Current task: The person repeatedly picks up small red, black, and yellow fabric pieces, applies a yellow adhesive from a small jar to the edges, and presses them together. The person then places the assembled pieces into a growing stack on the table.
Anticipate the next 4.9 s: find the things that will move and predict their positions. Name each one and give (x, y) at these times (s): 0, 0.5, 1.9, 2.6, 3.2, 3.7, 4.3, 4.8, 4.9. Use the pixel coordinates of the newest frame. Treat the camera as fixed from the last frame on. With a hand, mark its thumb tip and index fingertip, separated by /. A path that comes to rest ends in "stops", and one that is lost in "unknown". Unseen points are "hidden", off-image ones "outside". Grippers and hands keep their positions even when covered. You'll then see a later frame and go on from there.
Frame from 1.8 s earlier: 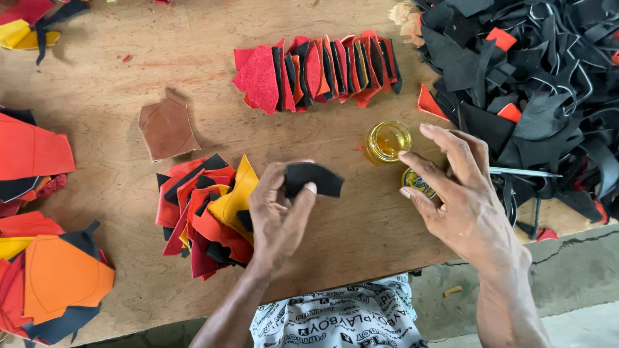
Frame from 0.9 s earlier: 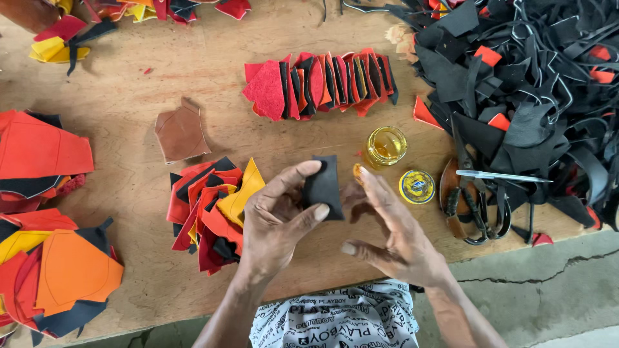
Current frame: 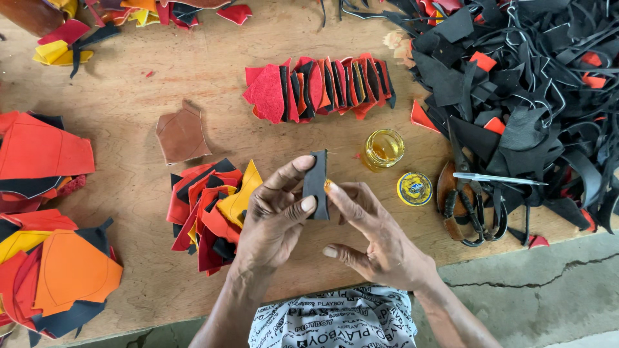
black four-sided leather piece: (316, 185) (311, 178) (274, 145) (268, 95) stops
small black curved leather piece: (261, 210) (261, 210) (261, 210) (261, 210) (261, 210) (261, 218) (310, 204) stops
yellow leather piece: (241, 194) (241, 194) (241, 194) (241, 194) (241, 194) (241, 194) (241, 194) (258, 210) (260, 211)
left hand: (312, 204)/(308, 161) (307, 199)/(303, 156) (253, 149)/(266, 129) (262, 92)/(264, 80) (272, 90)/(270, 72) (248, 217)/(229, 186) (250, 213)/(241, 192) (257, 218)/(244, 187) (256, 216)/(251, 193)
right hand: (325, 257)/(327, 186) (324, 249)/(320, 199) (337, 200)/(350, 139) (332, 196)/(333, 145) (340, 192)/(331, 150) (286, 224)/(278, 172) (320, 200)/(329, 159) (331, 200)/(335, 161) (331, 200)/(335, 160)

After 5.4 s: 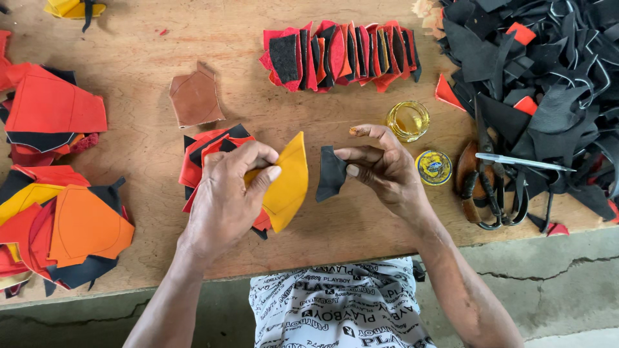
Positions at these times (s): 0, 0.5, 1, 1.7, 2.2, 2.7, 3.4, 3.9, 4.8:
small black curved leather piece: (331, 174) (333, 178) (341, 176) (351, 178) stops
yellow leather piece: (286, 183) (299, 191) (307, 191) (356, 197) (328, 166) (328, 170) (336, 169) (338, 177) (333, 158)
left hand: (276, 169)/(272, 159) (292, 175)/(290, 165) (298, 173)/(298, 164) (336, 232)/(354, 210) (335, 189)/(335, 168) (330, 184)/(330, 163) (331, 180)/(332, 147) (333, 189)/(336, 150) (330, 170)/(324, 133)
right hand: (351, 167)/(355, 133) (352, 169)/(356, 135) (360, 171)/(365, 133) (385, 194)/(377, 152) (420, 180)/(420, 124) (427, 159)/(416, 119) (407, 203)/(444, 140) (364, 221)/(379, 133) (363, 209)/(371, 150)

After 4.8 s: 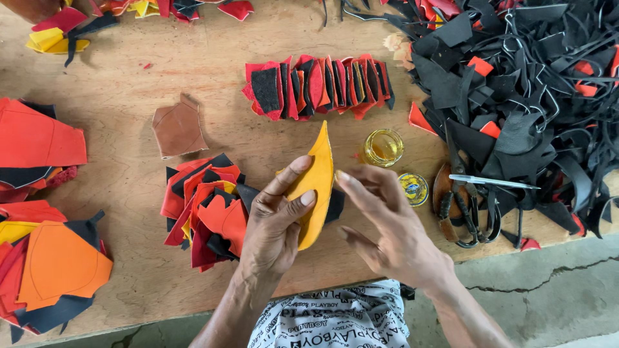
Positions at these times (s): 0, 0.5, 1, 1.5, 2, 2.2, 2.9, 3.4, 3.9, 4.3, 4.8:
small black curved leather piece: (336, 206) (336, 206) (336, 206) (336, 206) (336, 206) (336, 206) (336, 206) (336, 206) (333, 202) (332, 209) (319, 160)
yellow leather piece: (313, 186) (305, 184) (309, 199) (308, 199) (275, 166) (279, 161) (250, 88) stops
left hand: (311, 198)/(305, 161) (307, 194)/(300, 159) (310, 209)/(309, 173) (307, 212)/(307, 176) (275, 183)/(251, 135) (264, 186)/(261, 184) (250, 107)/(243, 90) (256, 117)/(252, 91) (322, 205)/(329, 176) (323, 211)/(327, 197) (321, 181)/(307, 151)
right hand: (343, 235)/(346, 181) (336, 231)/(319, 204) (353, 203)/(330, 172) (346, 200)/(327, 158) (328, 258)/(307, 249) (340, 239)/(321, 213) (337, 204)/(327, 184) (348, 204)/(334, 178) (399, 188)/(394, 144) (402, 184)/(391, 143) (405, 185)/(395, 150)

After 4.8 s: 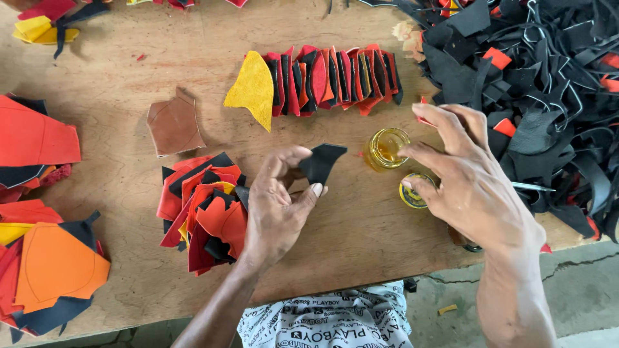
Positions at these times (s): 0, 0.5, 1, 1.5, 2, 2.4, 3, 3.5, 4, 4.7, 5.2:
small black curved leather piece: (321, 163) (318, 179) (320, 185) (317, 182) (310, 174) (308, 173) (321, 196) (321, 202) (318, 200) (315, 190) (288, 175)
left hand: (324, 185)/(309, 154) (308, 188)/(311, 162) (311, 198)/(314, 163) (308, 195)/(311, 157) (304, 187)/(304, 148) (301, 187)/(302, 150) (312, 203)/(317, 167) (311, 212)/(318, 175) (308, 211)/(315, 174) (304, 202)/(308, 166) (286, 202)/(281, 187)
right hand: (412, 190)/(402, 153) (439, 218)/(516, 168) (335, 244)/(347, 155) (328, 242)/(332, 167) (336, 238)/(327, 204) (333, 247)/(314, 234) (338, 200)/(333, 158) (351, 196)/(348, 162) (362, 200)/(348, 184) (338, 231)/(320, 202) (335, 248)/(315, 231)

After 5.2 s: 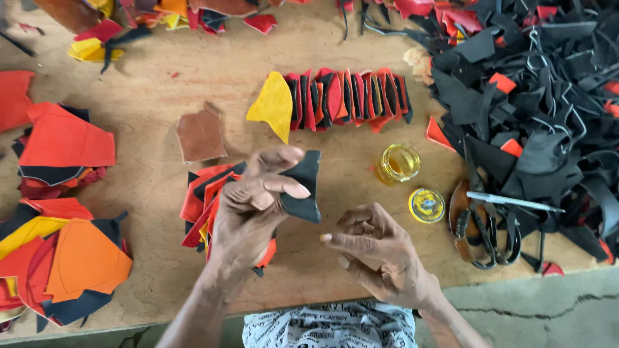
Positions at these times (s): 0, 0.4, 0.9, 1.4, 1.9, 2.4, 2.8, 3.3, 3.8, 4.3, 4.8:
small black curved leather piece: (304, 186) (283, 132) (281, 108) (273, 104) stops
black triangular leather piece: (263, 204) (263, 204) (263, 204) (263, 204) (264, 210) (299, 211) (327, 210) (337, 206) (337, 196) (337, 191) (344, 198)
orange-red notched leather piece: (267, 253) (267, 253) (267, 253) (267, 253) (262, 238) (265, 230) (270, 222) (287, 210) (293, 201) (283, 184) (307, 207)
left hand: (300, 212)/(296, 197) (280, 144)/(286, 130) (279, 115)/(281, 101) (273, 122)/(272, 95) (250, 241)/(234, 204) (254, 226)/(243, 221) (254, 208)/(244, 201) (266, 200)/(274, 196) (271, 187)/(278, 184) (256, 172)/(265, 171) (287, 192)/(294, 189)
right hand: (345, 258)/(326, 239) (334, 230)/(321, 200) (330, 232)/(317, 196) (329, 225)/(326, 178) (286, 215)/(279, 170) (317, 211)/(322, 166) (347, 213)/(357, 173) (353, 211)/(369, 169) (354, 201)/(372, 162) (356, 199)/(373, 160) (358, 204)/(374, 167)

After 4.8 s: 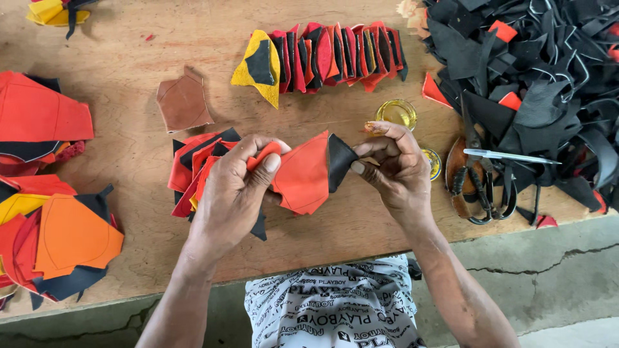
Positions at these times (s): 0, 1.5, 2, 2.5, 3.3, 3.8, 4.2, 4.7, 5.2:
black triangular leather piece: (339, 160) (347, 176) stops
orange-red notched leather piece: (301, 174) (313, 160) (319, 162) (318, 165) (307, 156) (304, 154) (297, 152) (308, 164) (312, 169)
left hand: (279, 155)/(286, 153) (315, 175)/(309, 153) (311, 176)/(314, 144) (312, 180)/(316, 146) (306, 171)/(305, 137) (306, 169)/(302, 135) (301, 167)/(294, 132) (309, 180)/(308, 142) (309, 183)/(315, 148)
right hand: (354, 168)/(370, 127) (422, 158)/(407, 121) (365, 205)/(394, 128) (344, 217)/(353, 129) (337, 216)/(324, 165) (346, 208)/(317, 181) (348, 205)/(318, 187) (367, 179)/(331, 155) (349, 184)/(334, 135)

